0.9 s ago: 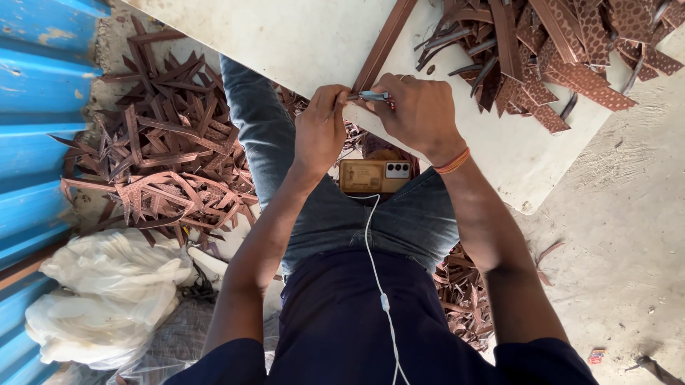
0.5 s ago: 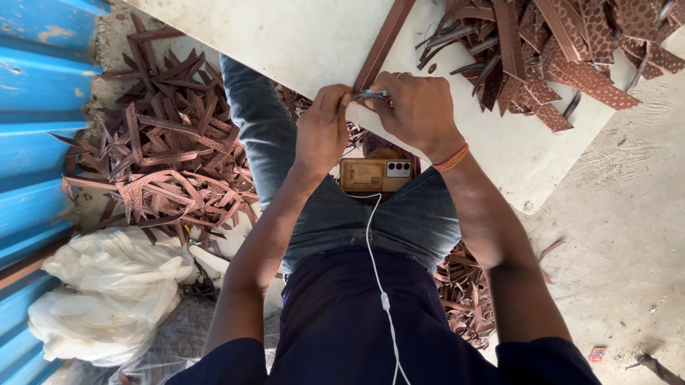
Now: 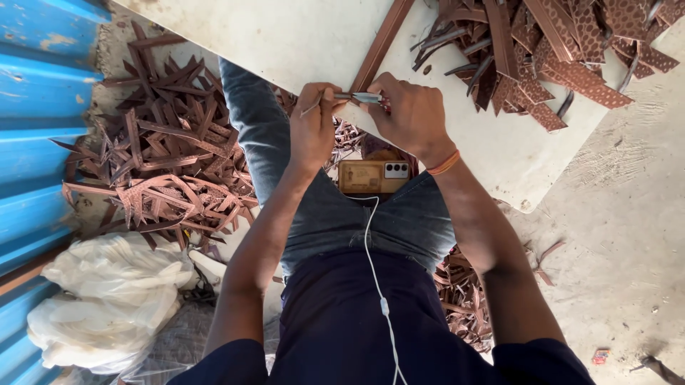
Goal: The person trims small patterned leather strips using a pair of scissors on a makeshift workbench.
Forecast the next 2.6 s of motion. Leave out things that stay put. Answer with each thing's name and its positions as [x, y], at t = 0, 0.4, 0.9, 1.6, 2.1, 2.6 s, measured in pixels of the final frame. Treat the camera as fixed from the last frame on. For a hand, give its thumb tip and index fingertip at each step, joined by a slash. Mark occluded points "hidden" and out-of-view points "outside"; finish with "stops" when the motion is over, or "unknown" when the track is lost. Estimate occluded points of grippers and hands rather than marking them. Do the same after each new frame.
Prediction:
small metal scissors: [364, 97] [366, 100] [373, 89] [294, 160] [440, 111] [435, 117]
brown leather strap: [378, 50] [381, 51] [383, 50] [206, 167] hidden hidden
phone in tan case: [374, 176] [374, 176] [374, 176] [374, 176] [391, 175] [376, 171]
left hand: [331, 90]/[337, 93] [332, 92]/[339, 94] [276, 92]/[291, 94] [288, 177]/[280, 138] [385, 189]/[400, 158] [367, 179]/[368, 148]
right hand: [363, 104]/[375, 94] [363, 104]/[378, 99] [369, 102]/[381, 96] [292, 172]/[288, 138] [434, 119]/[449, 95] [429, 124]/[443, 104]

